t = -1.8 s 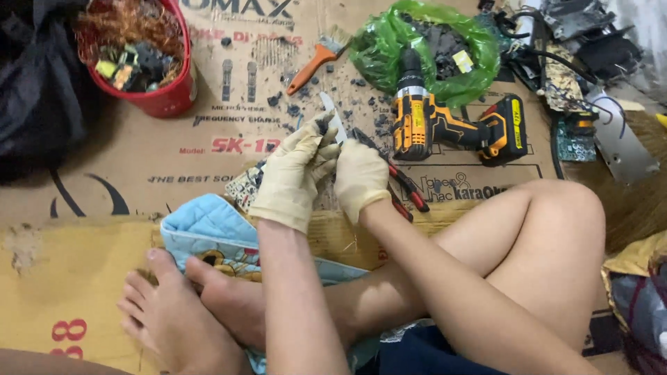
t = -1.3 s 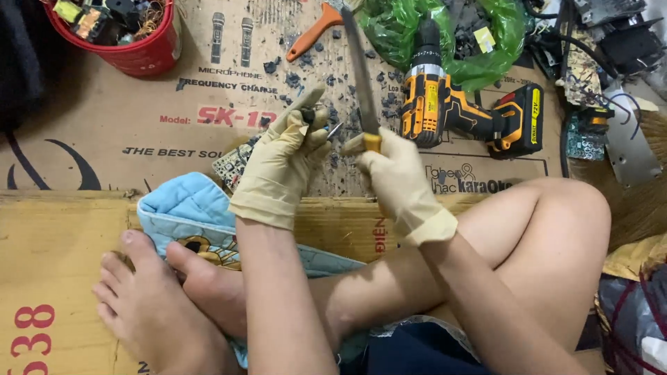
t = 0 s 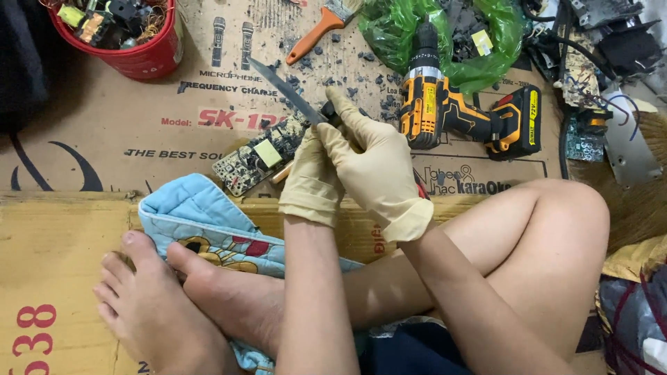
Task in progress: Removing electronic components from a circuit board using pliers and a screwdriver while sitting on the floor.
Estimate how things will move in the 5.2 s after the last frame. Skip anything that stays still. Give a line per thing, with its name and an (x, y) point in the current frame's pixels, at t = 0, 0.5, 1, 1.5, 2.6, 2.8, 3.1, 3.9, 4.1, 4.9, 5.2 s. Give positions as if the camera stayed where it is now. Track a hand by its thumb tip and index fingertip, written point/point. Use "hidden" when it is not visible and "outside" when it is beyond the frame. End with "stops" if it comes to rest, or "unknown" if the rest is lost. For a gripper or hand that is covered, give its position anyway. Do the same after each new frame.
yellow-handled knife: (316, 119) (313, 120) (326, 122) (327, 118) hidden hidden (324, 107) (348, 82) (345, 87) (329, 116) (327, 119)
small black electronic component: (329, 110) (325, 111) (336, 113) (333, 104) (339, 92) (323, 108) (329, 106) (345, 101) (343, 105) hidden hidden
left hand: (318, 104)/(331, 103) (323, 105)/(334, 99) (327, 108)/(335, 97) (327, 110)/(334, 96) (334, 117)/(334, 96) (324, 116)/(324, 96) (321, 117)/(322, 107) (327, 110)/(325, 102) (325, 108)/(323, 100) (330, 106)/(326, 99) (334, 111)/(329, 104)
right hand: (326, 134)/(332, 93) (327, 132)/(323, 97) (334, 137)/(336, 108) (337, 130)/(338, 94) (347, 108)/(336, 84) (366, 95)/(382, 39) (340, 126)/(329, 81) (356, 92)/(349, 91) (354, 95)/(352, 82) (335, 134)/(338, 101) (323, 135)/(333, 113)

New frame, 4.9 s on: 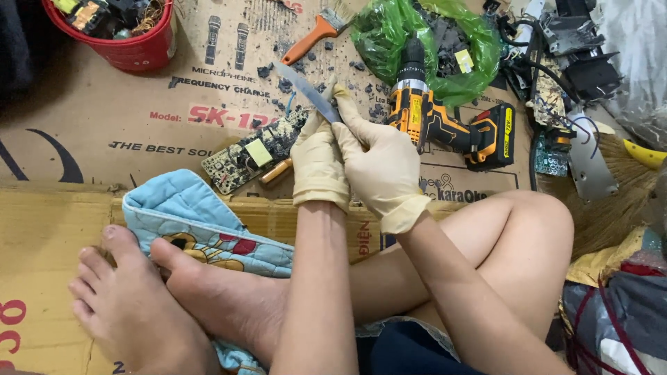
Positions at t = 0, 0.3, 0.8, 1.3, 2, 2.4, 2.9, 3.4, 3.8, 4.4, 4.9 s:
yellow-handled knife: (331, 114) (327, 117) (325, 116) (329, 121) (347, 101) (338, 117) (385, 85) (361, 102) (335, 116) (342, 119) (344, 116)
left hand: (324, 106)/(319, 99) (329, 111)/(323, 104) (319, 108)/(312, 101) (324, 105)/(315, 100) (322, 105)/(320, 101) (316, 103)/(317, 93) (318, 108)/(323, 91) (310, 98)/(322, 93) (326, 108)/(324, 99) (337, 110)/(325, 100) (342, 100)/(330, 93)
right hand: (335, 131)/(338, 100) (322, 132)/(331, 112) (336, 133)/(327, 106) (338, 137)/(338, 114) (358, 114)/(353, 85) (344, 131)/(339, 96) (390, 102)/(387, 74) (367, 120)/(360, 93) (344, 132)/(344, 95) (358, 138)/(346, 101) (351, 128)/(349, 95)

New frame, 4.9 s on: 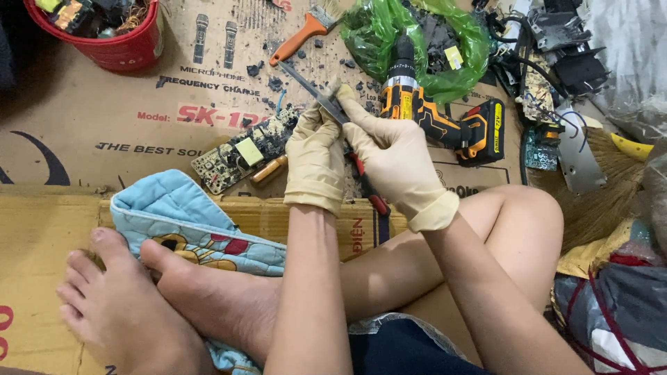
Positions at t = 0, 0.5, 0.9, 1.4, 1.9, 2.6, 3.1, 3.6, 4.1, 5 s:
yellow-handled knife: (339, 117) (338, 106) (354, 87) (343, 100) (381, 98) (401, 88) (370, 109) (342, 128) (329, 130) (361, 129)
small black electronic component: (339, 102) (343, 100) (346, 99) (354, 100) (362, 101) (330, 112) (331, 108) (311, 119) hidden hidden
left hand: (337, 101)/(325, 95) (359, 98)/(348, 93) (343, 86)/(335, 81) (330, 102)/(321, 97) (360, 106)/(358, 92) (327, 118)/(318, 117) (323, 100)/(329, 92) (291, 111)/(311, 116) (305, 118)/(315, 125) outside
right hand: (346, 128)/(344, 96) (343, 123)/(346, 96) (358, 106)/(354, 101) (354, 116)/(350, 89) (396, 92)/(372, 99) (410, 88)/(397, 104) (383, 117)/(375, 112) (364, 147)/(359, 118) (342, 141)/(338, 107) (381, 140)/(376, 126)

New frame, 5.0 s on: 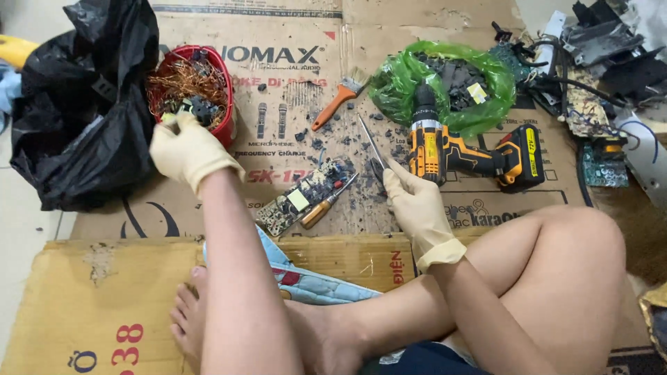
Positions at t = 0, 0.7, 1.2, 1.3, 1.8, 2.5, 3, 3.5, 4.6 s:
yellow-handled knife: (384, 167) (366, 175) (355, 181) stops
red and black pliers: (379, 173) (379, 173) (387, 185) (385, 187) (367, 194) (343, 222) (350, 223) (343, 218) (254, 161)
circuit board with yellow transformer: (301, 198) (315, 183) (305, 190) (304, 193) (315, 188) (320, 197) (322, 195) (323, 190) hidden
left hand: (184, 114)/(184, 118) (291, 178)/(290, 174) (262, 184)/(264, 181) (262, 183)/(262, 182) (293, 169)/(282, 193) (290, 170)/(286, 192) (290, 172)/(288, 192) (292, 172)/(291, 193) (289, 178)/(291, 197)
right hand: (389, 174)/(389, 163) (392, 219)/(398, 206) (386, 206)/(416, 198) (381, 214)/(411, 203) (394, 226)/(394, 214) (370, 256)/(369, 253) (370, 252)/(369, 243) (365, 243)/(359, 242) (285, 200)/(279, 185)

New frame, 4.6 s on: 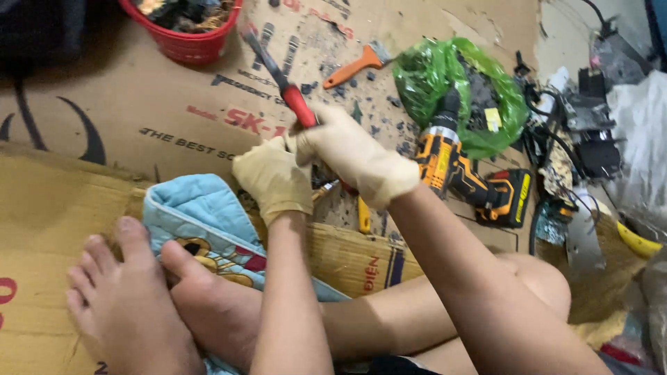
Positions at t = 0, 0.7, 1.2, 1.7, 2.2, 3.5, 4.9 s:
red and black pliers: (292, 97) (493, 108) (451, 179) (381, 231) (372, 217) (372, 198) (350, 197)
left hand: (290, 129)/(279, 152) (291, 133)/(281, 154) (290, 138)/(282, 159) (290, 143)/(283, 162) (289, 142)/(284, 162) (296, 148)/(286, 160) (297, 150)/(286, 161)
right hand: (296, 162)/(288, 137) (479, 98)/(480, 103) (440, 181)/(426, 162) (383, 247)/(373, 235) (381, 254)/(373, 242) (388, 221)/(362, 220) (355, 224)/(363, 229)

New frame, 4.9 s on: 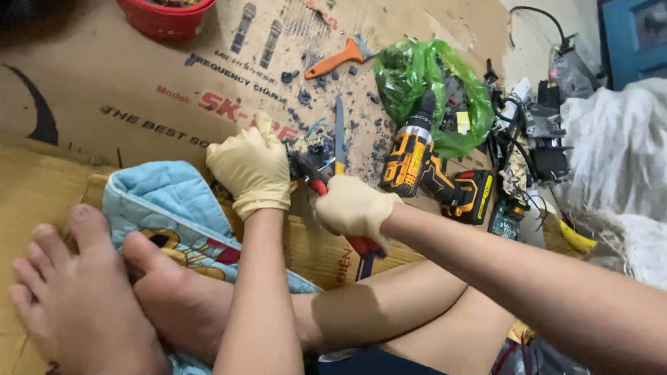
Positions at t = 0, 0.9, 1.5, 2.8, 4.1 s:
red and black pliers: (321, 189) (339, 182) (351, 193) (314, 188) (345, 192)
circuit board with yellow transformer: (306, 152) (299, 161) (301, 158) (293, 155) (285, 163)
left hand: (269, 136)/(256, 147) (263, 137)/(254, 152) (258, 124)/(254, 147) (250, 123)/(248, 149) (251, 126)/(245, 148)
right hand: (325, 216)/(332, 222) (344, 209)/(354, 194) (366, 219)/(373, 232) (317, 224)/(320, 217) (348, 232)/(338, 219)

